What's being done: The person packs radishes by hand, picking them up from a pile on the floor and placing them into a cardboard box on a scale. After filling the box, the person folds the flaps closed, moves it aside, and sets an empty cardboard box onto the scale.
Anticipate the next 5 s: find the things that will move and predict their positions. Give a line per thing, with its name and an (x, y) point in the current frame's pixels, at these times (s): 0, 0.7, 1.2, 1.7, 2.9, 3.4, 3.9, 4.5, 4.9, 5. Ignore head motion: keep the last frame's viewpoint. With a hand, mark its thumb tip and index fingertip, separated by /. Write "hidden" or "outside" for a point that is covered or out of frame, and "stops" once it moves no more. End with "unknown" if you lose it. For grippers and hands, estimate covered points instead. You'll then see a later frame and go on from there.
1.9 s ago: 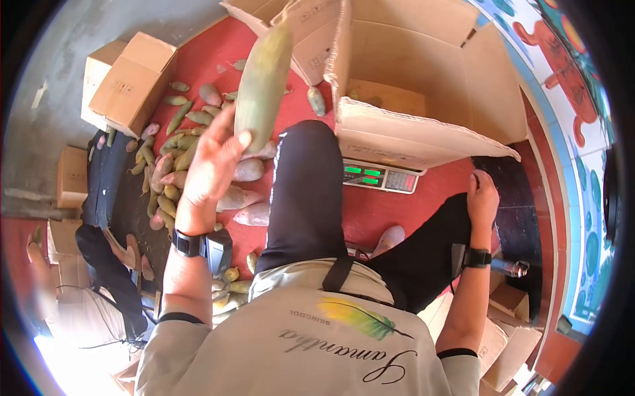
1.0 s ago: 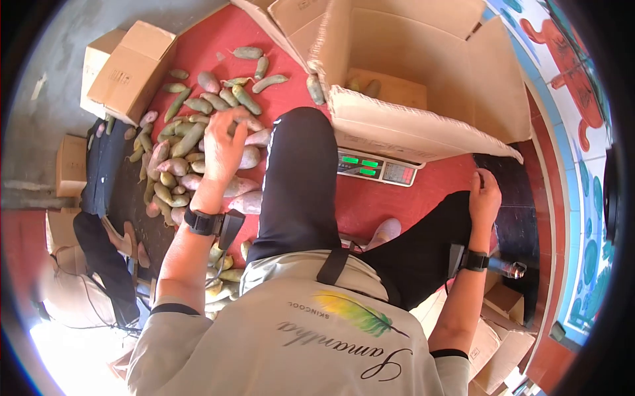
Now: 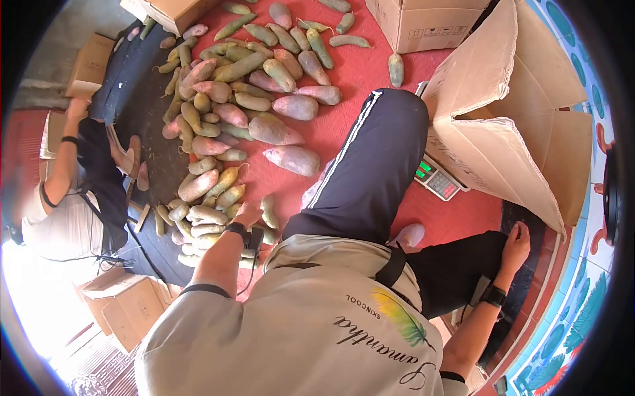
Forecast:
green radish with a spotted yellow end: (230, 196) (230, 196) (224, 200) (224, 199) (279, 136) (500, 36) (596, 150) (560, 179) (561, 183) (566, 182)
left hand: (261, 210)/(260, 207) (256, 198)/(253, 188) (251, 205)/(249, 191) (245, 196)/(245, 191) (274, 140)/(273, 150) outside/(472, 29) unknown

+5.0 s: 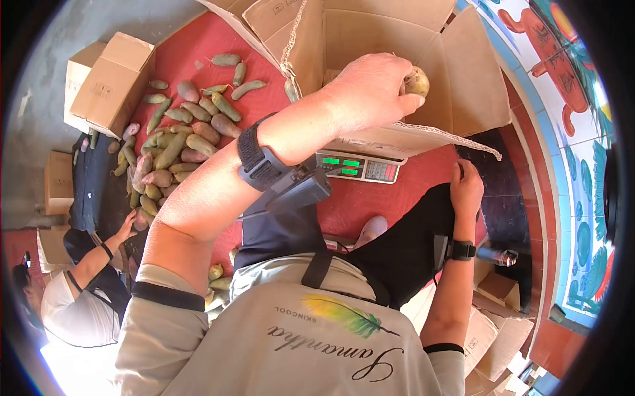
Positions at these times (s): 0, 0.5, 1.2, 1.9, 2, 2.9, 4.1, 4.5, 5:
green radish with a spotted yellow end: (416, 83) hidden hidden hidden hidden hidden hidden hidden (378, 102)
thick pale green radish: (189, 283) (189, 283) (189, 283) (189, 283) (189, 283) (189, 277) (210, 97) (386, 43) hidden
left hand: (418, 100)/(404, 84) (423, 102)/(411, 75) (212, 141)/(212, 129) (214, 284)/(209, 277) (212, 287)/(204, 278) (200, 286)/(198, 283) (212, 136)/(216, 99) (380, 40)/(374, 25) (200, 105)/(206, 99)

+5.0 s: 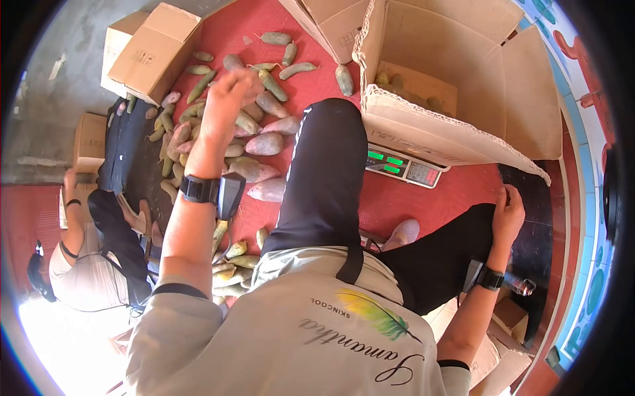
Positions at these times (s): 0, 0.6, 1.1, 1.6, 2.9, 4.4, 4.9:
large pale purple radish: (269, 189) (269, 189) (266, 187) (254, 214) (260, 220) stops
large pink and grey-green radish: (252, 170) (252, 170) (252, 170) (252, 170) (253, 173) (272, 193) (273, 190)
left hand: (249, 80)/(255, 75) (266, 201)/(264, 195) (289, 199)/(294, 182) (274, 224)/(275, 223) (240, 175)/(230, 168) (271, 214)/(254, 200) (277, 204)/(259, 199)
right hand: (505, 188)/(506, 186) (499, 184)/(500, 181) stops

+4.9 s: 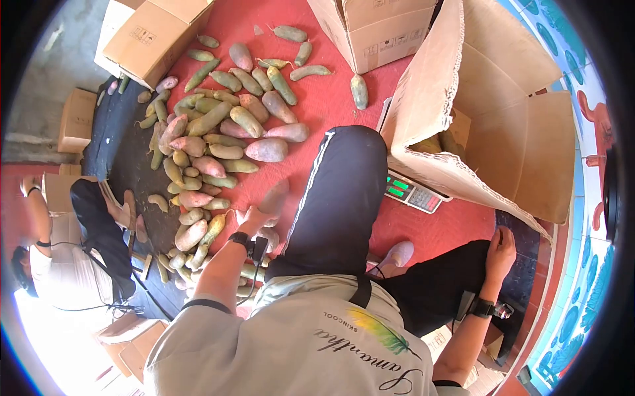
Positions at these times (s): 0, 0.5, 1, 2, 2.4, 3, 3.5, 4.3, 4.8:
large pale purple radish: (266, 236) (266, 236) (266, 236) (266, 236) (266, 236) (266, 236) (266, 236) (251, 230) (234, 213)
large pink and grey-green radish: (273, 201) (268, 162) (447, 62) (492, 156) (475, 170) (475, 170) hidden hidden hidden
left hand: (277, 217)/(257, 208) (254, 180)/(254, 175) (377, 93)/(366, 46) (480, 170)/(482, 126) (483, 168)/(488, 143) (417, 102)/(423, 95) (252, 224)/(252, 219) (269, 253)/(278, 242) (239, 219)/(239, 212)
right hand: (500, 231)/(501, 228) (502, 234)/(503, 231) (507, 237)/(508, 235) (502, 229)/(504, 223) (497, 223)/(502, 221) (499, 226)/(505, 215) (497, 224)/(502, 217) (495, 228)/(500, 221) (497, 230)/(499, 226)

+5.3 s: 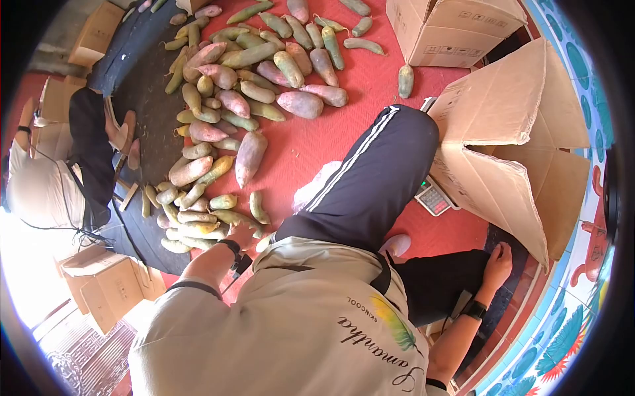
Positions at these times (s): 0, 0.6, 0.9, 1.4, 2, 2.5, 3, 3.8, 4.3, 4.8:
small curved green radish: (258, 207) (259, 211) (260, 220) (273, 195) (555, 113) hidden hidden hidden hidden hidden
short yellow-green radish: (196, 218) (196, 218) (196, 218) (196, 218) (196, 218) (196, 218) (196, 218) (196, 218) (194, 225) (268, 176)
left hand: (256, 245)/(255, 231) (260, 208)/(262, 191) (253, 211)/(251, 204) (270, 193)/(262, 184) (529, 121)/(528, 78) (505, 155)/(525, 135) (226, 185)/(224, 183) (219, 227)/(218, 221) (214, 218)/(214, 215) (268, 162)/(258, 156)
right hand: (500, 245)/(502, 243) (500, 251)/(502, 249) (500, 253)/(502, 251) (501, 251)/(503, 249) (504, 256)/(505, 253) stops

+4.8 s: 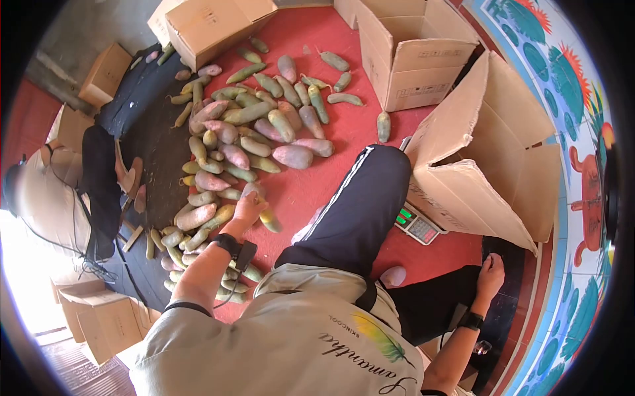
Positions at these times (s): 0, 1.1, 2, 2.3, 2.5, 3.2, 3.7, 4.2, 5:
short yellow-green radish: (267, 218) (548, 174) hidden hidden hidden hidden hidden hidden hidden
slender green radish with a yellow tip: (235, 286) (235, 286) (235, 286) (235, 286) (235, 286) (235, 286) (234, 286) (253, 243) (476, 103)
left hand: (267, 205)/(258, 200) (535, 153)/(540, 139) (412, 124)/(415, 123) (267, 183)/(264, 180) (217, 219)/(216, 217) (224, 278)/(225, 273) (227, 275)/(227, 269) (252, 229)/(243, 220) (408, 71)/(409, 67)

